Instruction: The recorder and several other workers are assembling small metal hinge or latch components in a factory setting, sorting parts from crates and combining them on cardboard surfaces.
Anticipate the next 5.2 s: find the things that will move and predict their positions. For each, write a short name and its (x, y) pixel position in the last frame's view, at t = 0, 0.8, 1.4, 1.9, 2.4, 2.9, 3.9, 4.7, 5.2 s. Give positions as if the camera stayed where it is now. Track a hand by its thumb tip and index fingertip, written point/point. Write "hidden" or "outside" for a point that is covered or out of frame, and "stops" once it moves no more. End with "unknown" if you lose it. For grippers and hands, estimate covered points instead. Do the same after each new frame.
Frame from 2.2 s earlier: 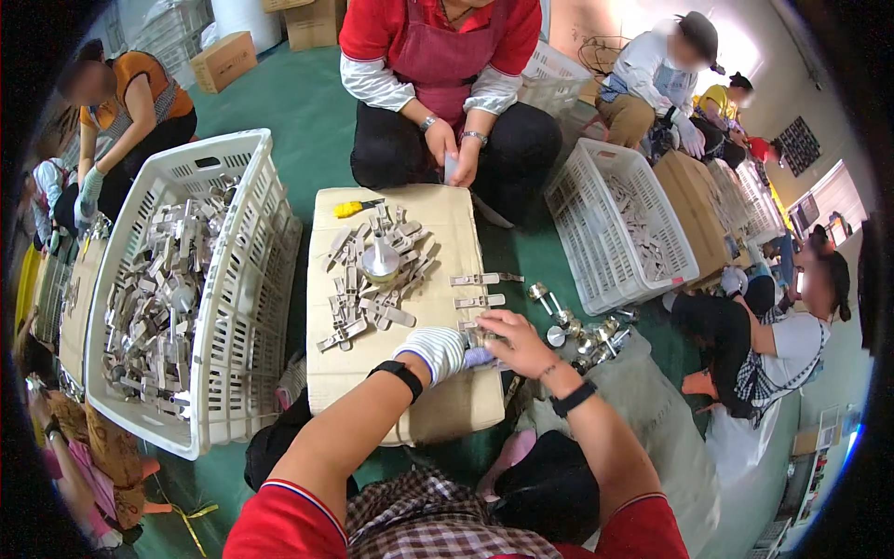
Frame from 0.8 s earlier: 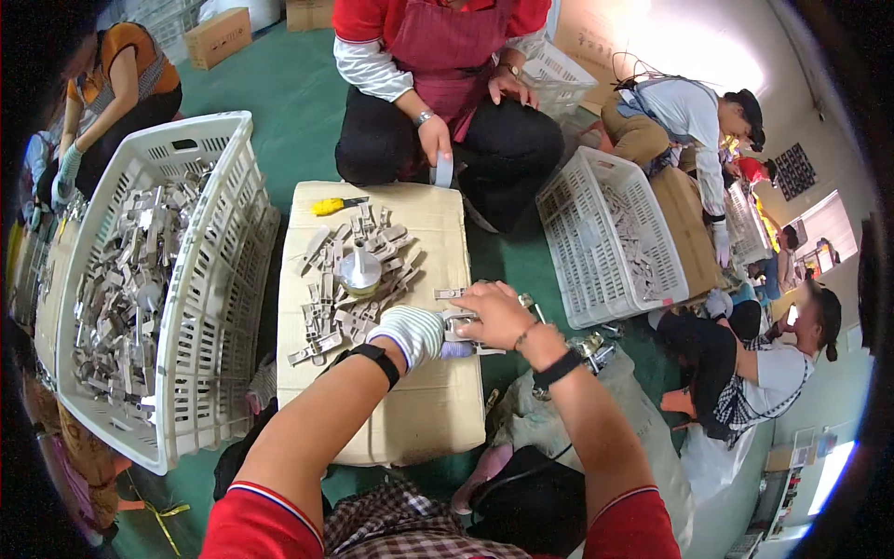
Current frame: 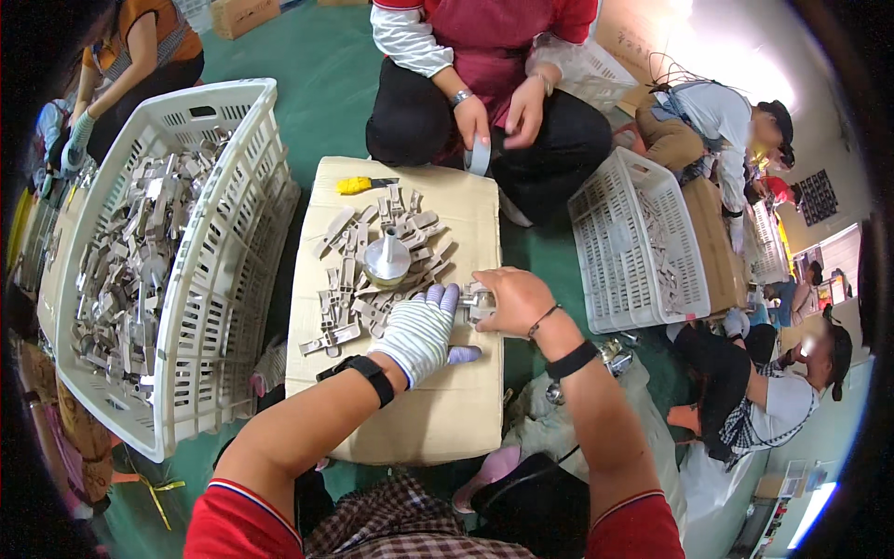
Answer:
bundle of metal latch clips around a round hub: (472, 306) (485, 294) (489, 289) (490, 290) (482, 272) (482, 265) (480, 249) (485, 210) (492, 203)
left hand: (474, 353)/(451, 287) (485, 333)/(452, 284) (501, 314)/(466, 291) (497, 311)/(462, 295) (501, 300)/(474, 275) (481, 275)/(461, 272) (477, 263)/(454, 250) (489, 221)/(494, 213) (497, 228)/(480, 210)
right hand: (484, 323)/(480, 276) (489, 302)/(480, 283) (485, 291)/(479, 259) (485, 297)/(454, 236) (496, 298)/(487, 244) (487, 292)/(489, 243) (484, 266)/(488, 244) (490, 241)/(494, 201) (495, 223)/(499, 183)

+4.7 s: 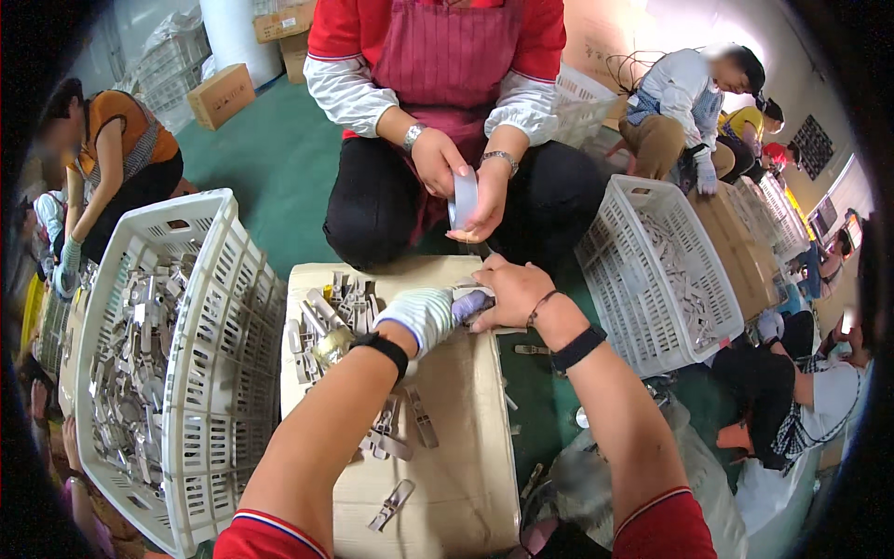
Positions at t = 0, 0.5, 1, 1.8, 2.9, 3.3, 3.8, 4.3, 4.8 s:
bundle of metal latch clips around a round hub: (472, 296) (481, 285) (475, 323) (493, 520) (503, 485) (500, 476) (502, 461) (492, 433) (498, 409)
left hand: (477, 311)/(483, 298) (490, 314)/(471, 293) (488, 345)/(468, 322) (505, 540)/(480, 511) (500, 496)/(482, 483) (499, 497)/(480, 481) (510, 483)/(467, 464) (502, 451)/(474, 437) (498, 426)/(484, 410)
right hand: (483, 331)/(482, 282) (485, 309)/(485, 260) (497, 346)/(482, 303) (508, 536)/(507, 504) (504, 518)/(511, 462) (501, 500)/(503, 460) (501, 471)/(501, 427) (504, 456)/(501, 412) (505, 437)/(501, 387)

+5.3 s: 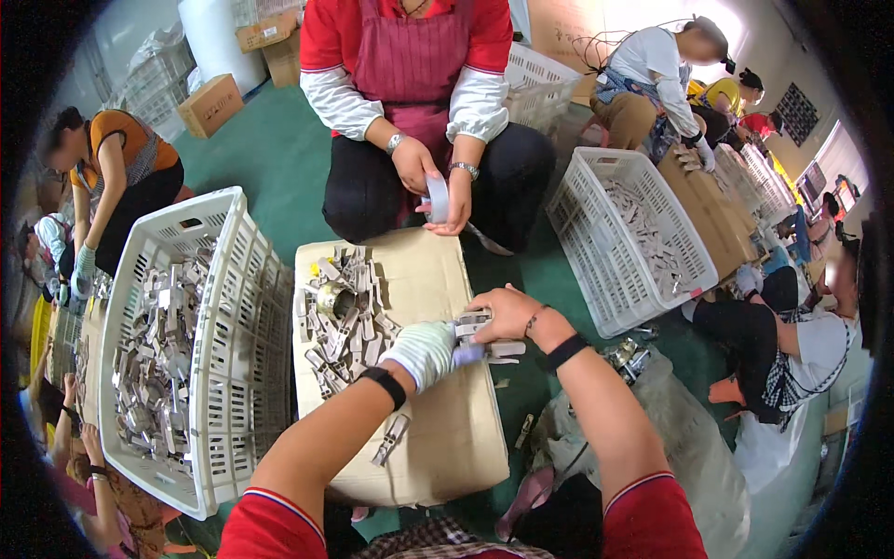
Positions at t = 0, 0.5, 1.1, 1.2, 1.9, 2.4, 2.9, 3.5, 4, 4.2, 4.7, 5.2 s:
bundle of metal latch clips around a round hub: (476, 333) (472, 308) (460, 289) (463, 284) (452, 253) (473, 375) (481, 470) (481, 452) (479, 433) (481, 418) (470, 392) (476, 368)
left hand: (477, 346)/(457, 335) (468, 313)/(465, 306) (465, 309)/(446, 288) (467, 299)/(448, 284) (454, 264)/(452, 252) (485, 391)/(458, 375) (494, 486)/(463, 474) (483, 461)/(475, 449) (482, 452)/(472, 433) (480, 437)/(471, 424) (470, 409)/(462, 399) (476, 377)/(464, 373)
right hand: (473, 344)/(468, 317) (465, 323)/(460, 290) (456, 293)/(452, 280) (454, 284)/(453, 271) (461, 271)/(454, 229) (490, 397)/(483, 361) (498, 491)/(493, 455) (491, 477)/(480, 433) (473, 444)/(474, 415) (474, 442)/(474, 398) (472, 410)/(472, 372) (466, 387)/(467, 349)

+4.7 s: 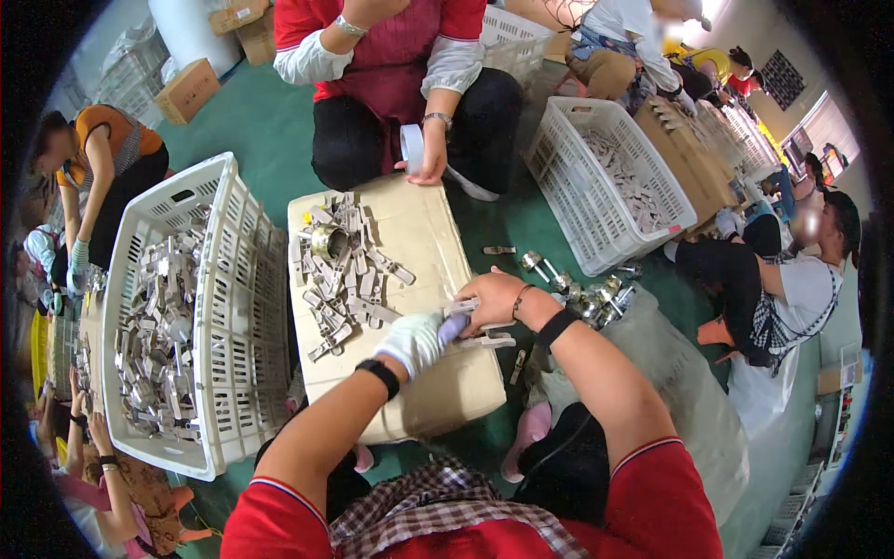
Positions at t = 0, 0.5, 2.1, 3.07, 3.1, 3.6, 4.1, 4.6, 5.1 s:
bundle of metal latch clips around a round hub: (462, 319) (467, 295) (457, 240) (435, 211) (432, 208) (440, 200) (442, 200) (426, 203) (433, 207)
left hand: (464, 333)/(456, 326) (467, 303)/(456, 302) (451, 242)/(437, 243) (432, 213)/(420, 212) (432, 213)/(420, 211) (437, 204)/(423, 208) (438, 206)/(423, 210) (435, 209)/(423, 213) (445, 209)/(435, 204)
right hand: (466, 336)/(463, 302) (459, 311)/(457, 278) (447, 239)/(442, 223) (423, 211)/(430, 197) (423, 209)/(429, 195) (428, 287)/(418, 275) (417, 302)/(403, 281) (437, 222)/(419, 189) (448, 224)/(430, 187)

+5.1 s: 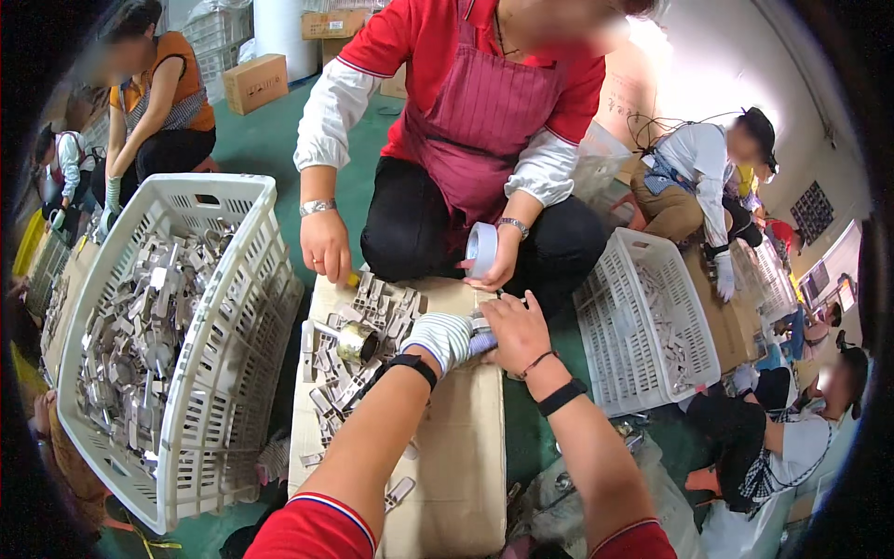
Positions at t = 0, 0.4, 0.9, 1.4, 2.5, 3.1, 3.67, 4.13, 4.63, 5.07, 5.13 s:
bundle of metal latch clips around a round hub: (482, 328) (482, 329) (484, 328) (480, 332) (443, 532) (458, 517) (449, 539) (448, 543) (420, 508) (408, 512) (399, 514)
left hand: (495, 338)/(483, 324) (494, 338)/(484, 323) (493, 337)/(468, 332) (492, 338)/(475, 327) (360, 528)/outside (389, 525)/outside outside outside (413, 500)/(466, 513) (421, 515)/(443, 516) (457, 537)/(458, 510)
right hand: (492, 351)/(485, 307) (487, 353)/(485, 307) (488, 353)/(486, 307) (488, 353)/(487, 306) outside/(551, 504) (523, 520)/(520, 506) (496, 536)/(491, 531) (498, 546)/(484, 535) (475, 530)/(475, 520) (472, 541)/(488, 513) (462, 550)/(488, 504)

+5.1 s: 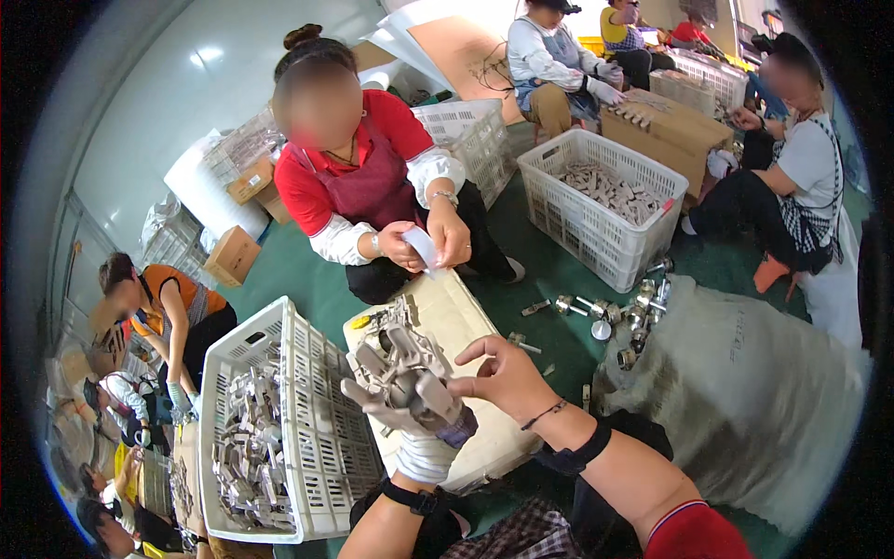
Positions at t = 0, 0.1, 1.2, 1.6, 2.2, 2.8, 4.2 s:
bundle of metal latch clips around a round hub: (407, 383) (405, 388) (451, 356) (260, 384) hidden hidden hidden
left hand: (424, 389)/(446, 388) (459, 397)/(456, 382) (415, 373)/(467, 370) (271, 417)/(303, 387) (374, 371)/(408, 371) (421, 311)/(462, 320) (531, 402)/(542, 409)
right hand: (454, 385)/(461, 365) (455, 398)/(461, 362) (476, 367)/(474, 341) (478, 377)/(470, 363) (493, 360)/(486, 355) (530, 332)/(519, 333) (554, 323)/(542, 321)

